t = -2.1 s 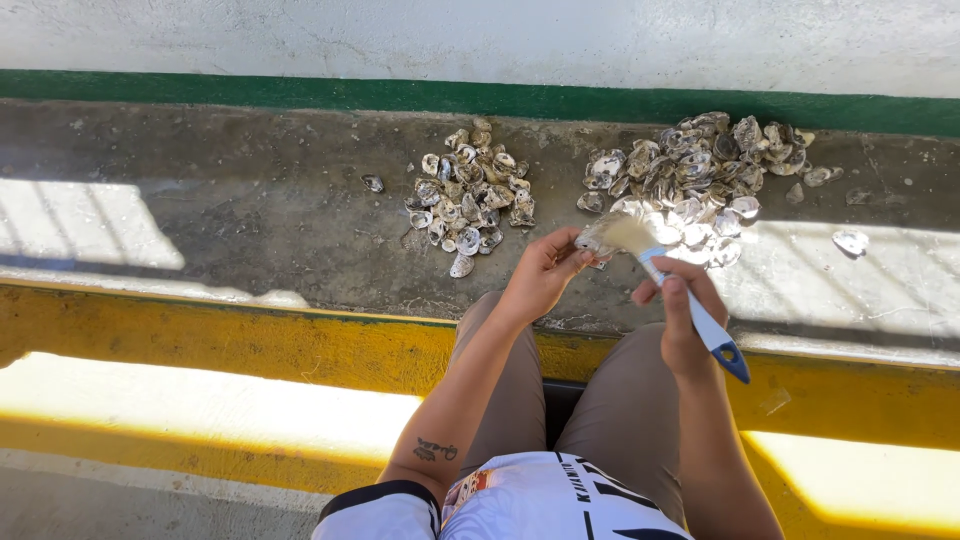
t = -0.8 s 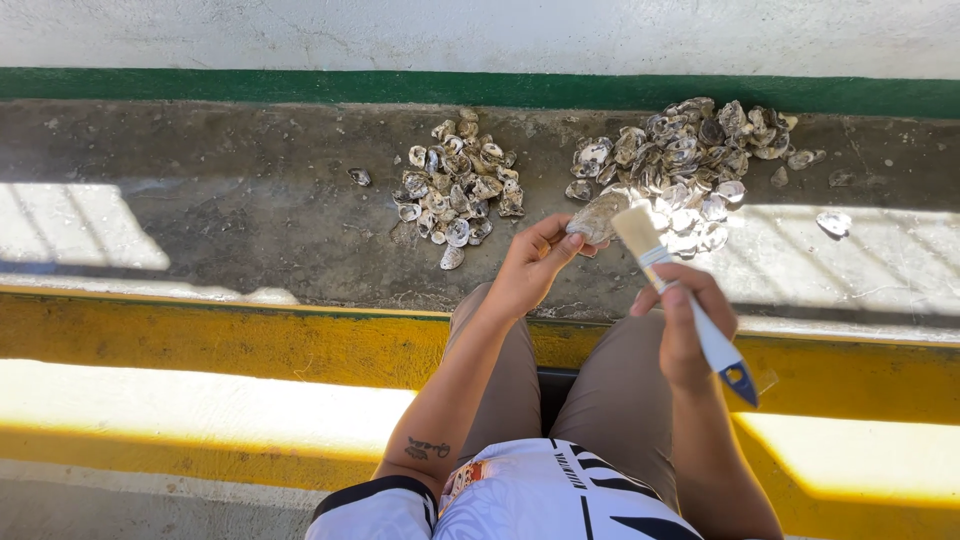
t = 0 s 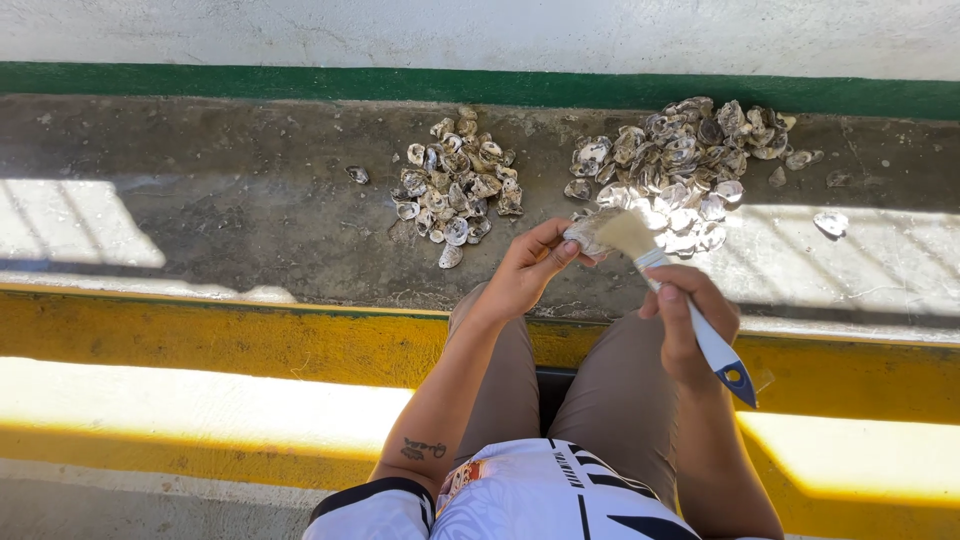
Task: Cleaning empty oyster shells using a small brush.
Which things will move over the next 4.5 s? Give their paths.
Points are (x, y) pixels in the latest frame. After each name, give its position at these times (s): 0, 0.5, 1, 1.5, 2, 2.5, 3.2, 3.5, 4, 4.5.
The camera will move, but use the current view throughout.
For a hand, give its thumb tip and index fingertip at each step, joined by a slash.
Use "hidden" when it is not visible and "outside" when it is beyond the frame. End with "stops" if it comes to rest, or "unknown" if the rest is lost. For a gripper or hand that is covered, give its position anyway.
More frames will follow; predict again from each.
small paintbrush with white and blue handle: (679, 303) (631, 313) (638, 319) (689, 300) (715, 293) (717, 280) (711, 284) (657, 310) (690, 260) (638, 274)
oval grey-white oyster shell: (594, 233) (604, 233) (595, 222) (597, 211) (595, 219) (596, 224) (599, 224) (596, 213) (619, 239) (593, 226)
left hand: (575, 245)/(591, 239) (574, 251)/(583, 236) (572, 242)/(582, 231) (574, 233)/(589, 226) (573, 232)/(588, 233) (574, 237)/(590, 233) (578, 238)/(589, 231) (571, 234)/(584, 227) (591, 249)/(604, 239) (573, 234)/(596, 202)
right hand: (664, 287)/(651, 274) (610, 299)/(596, 286) (635, 310)/(618, 292) (682, 289)/(667, 271) (695, 276)/(686, 259) (696, 264)/(688, 248) (701, 265)/(689, 248) (635, 298)/(625, 283) (640, 252)/(678, 230) (596, 270)/(624, 248)

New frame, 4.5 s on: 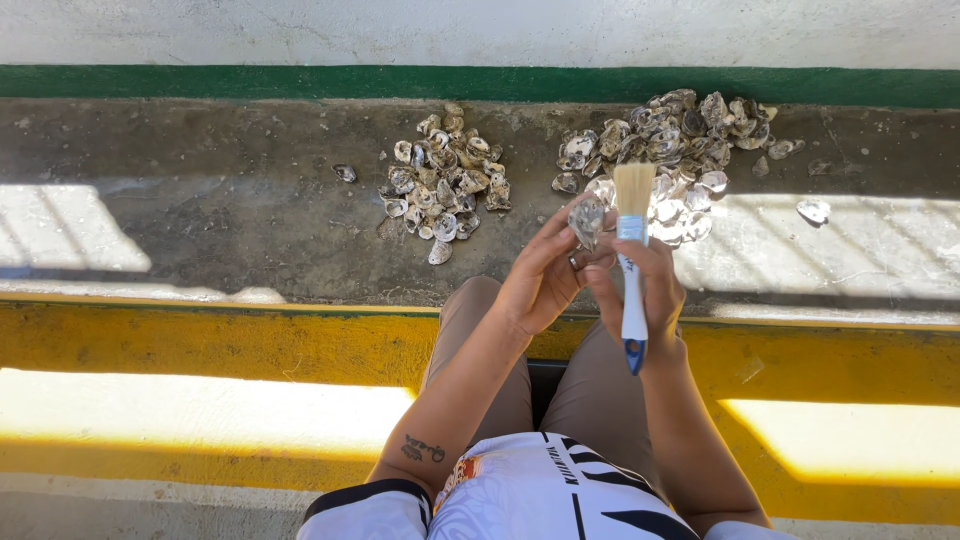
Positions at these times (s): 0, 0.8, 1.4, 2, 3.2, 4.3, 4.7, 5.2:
small paintbrush with white and blue handle: (633, 267) (651, 287) (627, 295) (656, 285) (667, 270) (678, 265) (666, 262) (650, 264)
left hand: (568, 229)/(590, 197) (554, 223)/(579, 199) (543, 220)/(570, 215) (571, 239)/(583, 213) (575, 237)/(570, 221) (572, 233)/(562, 223) (573, 234)/(562, 224) (569, 229)/(560, 217)
right hand: (592, 264)/(619, 242) (635, 272)/(627, 260) (608, 274)/(599, 269) (634, 267)/(630, 255) (649, 247)/(643, 240) (660, 247)/(653, 235) (648, 240)/(640, 231) (629, 243)/(624, 235)

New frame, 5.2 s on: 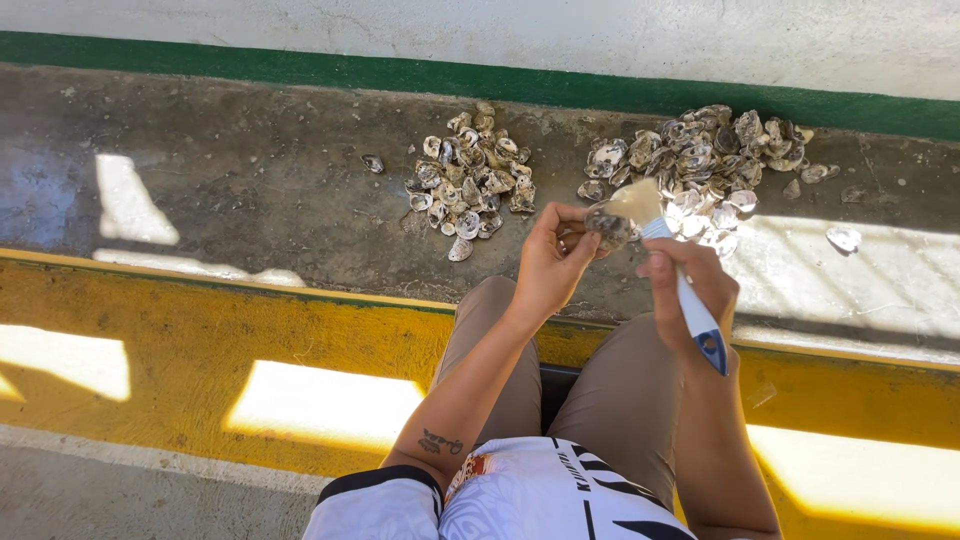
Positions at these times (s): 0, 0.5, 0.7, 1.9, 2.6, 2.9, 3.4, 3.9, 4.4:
small paintbrush with white and blue handle: (677, 274) (680, 262) (683, 274) (633, 310) (665, 289) (661, 300) (654, 301) stops
oval grey-white oyster shell: (610, 226) (601, 241) (603, 235) (594, 223) (584, 226) (586, 231) (593, 229) (588, 249) (501, 257)
left hand: (596, 234)/(587, 221) (609, 249)/(610, 230) (605, 245)/(611, 229) (585, 237)/(590, 215) (585, 233)/(584, 215) (597, 253)/(587, 204) (600, 257)/(594, 208) (586, 266)/(594, 221) (510, 271)/(505, 243)
right hand: (657, 252)/(652, 244) (643, 246)/(664, 235) (654, 253)/(665, 245) (600, 291)/(600, 288) (641, 263)/(649, 246) (632, 274)/(637, 256) (631, 285)/(623, 276) (624, 285)/(613, 281) (629, 282)/(627, 283)

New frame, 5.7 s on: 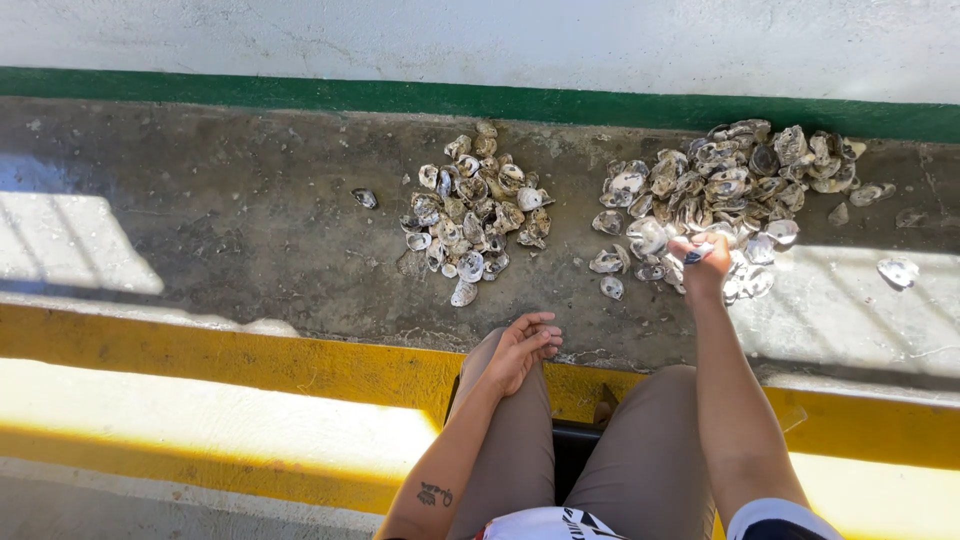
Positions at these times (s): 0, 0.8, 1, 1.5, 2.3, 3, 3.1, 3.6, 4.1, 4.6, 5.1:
small paintbrush with white and blue handle: (699, 252) (682, 379) (707, 407) (737, 477) (668, 435) (691, 413) (707, 417) (696, 428) (700, 451) stops
grey oyster shell with dark spot: hidden (618, 346) (613, 331) (610, 326) (608, 338) (607, 347) (605, 345) (601, 340) stops
left hand: (545, 331)/(550, 314) (603, 341)/(608, 309) (604, 356)/(599, 306) (603, 350)/(594, 299) (605, 365)/(593, 316) (610, 363)/(596, 324) (607, 362)/(593, 323) (605, 357)/(585, 320) stops
right hand: (671, 240)/(694, 237) (638, 372)/(655, 373) (665, 398)/(683, 378) (746, 474)/(719, 428) (661, 417)/(637, 402) (681, 392)/(668, 376) (704, 396)/(688, 380) (688, 405)/(672, 388) (690, 426)/(672, 406) (685, 443)/(678, 419) (686, 435)/(674, 415)

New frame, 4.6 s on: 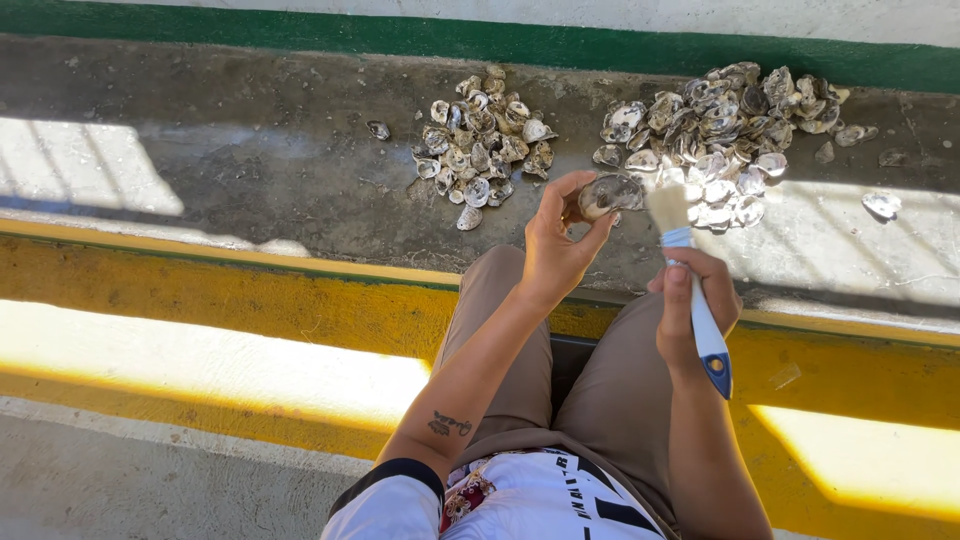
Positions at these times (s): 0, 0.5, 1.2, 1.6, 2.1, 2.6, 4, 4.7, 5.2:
small paintbrush with white and blue handle: (690, 287) (691, 282) (643, 293) (686, 274) (696, 272) (653, 291) (675, 269) (693, 280) (712, 283)
grey oyster shell with dark spot: (609, 195) (605, 196) (605, 206) (605, 202) (597, 190) (616, 195) (614, 214) stops
left hand: (613, 216)/(590, 174) (610, 219)/(587, 178) (603, 226)/(588, 184) (607, 221)/(589, 183) (601, 212)/(578, 168) (579, 185)/(622, 195) (587, 200)/(616, 213) (591, 200)/(613, 202) (601, 217)/(616, 210)
right hand: (678, 266)/(672, 254) (679, 258)/(668, 250) (621, 271)/(615, 261) (677, 251)/(666, 240) (677, 245)/(696, 219) (634, 269)/(631, 248) (652, 242)/(652, 232) (684, 254)/(677, 245) (707, 254)/(692, 249)

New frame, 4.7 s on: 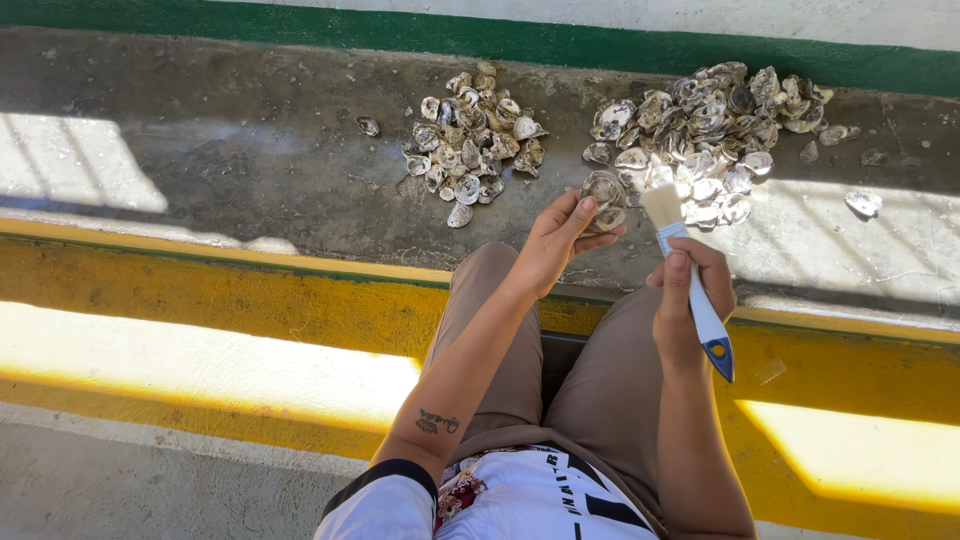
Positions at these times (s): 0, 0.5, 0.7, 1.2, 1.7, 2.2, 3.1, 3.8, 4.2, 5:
small paintbrush with white and blue handle: (689, 280) (707, 283) (688, 284) (694, 288) (719, 290) (715, 277) (694, 278) (714, 279) (682, 282) (676, 302)
grey oyster shell with dark spot: (605, 207) (604, 211) (605, 213) (587, 217) (596, 235) (587, 233) (583, 221) (611, 231) (610, 235) (617, 228)
left hand: (587, 201)/(609, 203) (597, 218)/(612, 211) (595, 217)/(610, 212) (596, 236)/(599, 213) (593, 253)/(606, 217) (579, 258)/(603, 227) (579, 240)/(590, 205) (612, 252)/(611, 205) (612, 256)/(610, 214) (614, 256)/(610, 221)
right hand: (680, 254)/(673, 246) (702, 255)/(687, 250) (671, 255)/(659, 253) (667, 263)/(659, 260) (685, 264)/(677, 266) (689, 252)/(687, 255) (653, 268)/(664, 246) (680, 260)/(698, 241) (644, 261)/(666, 244) (629, 285)/(648, 266)

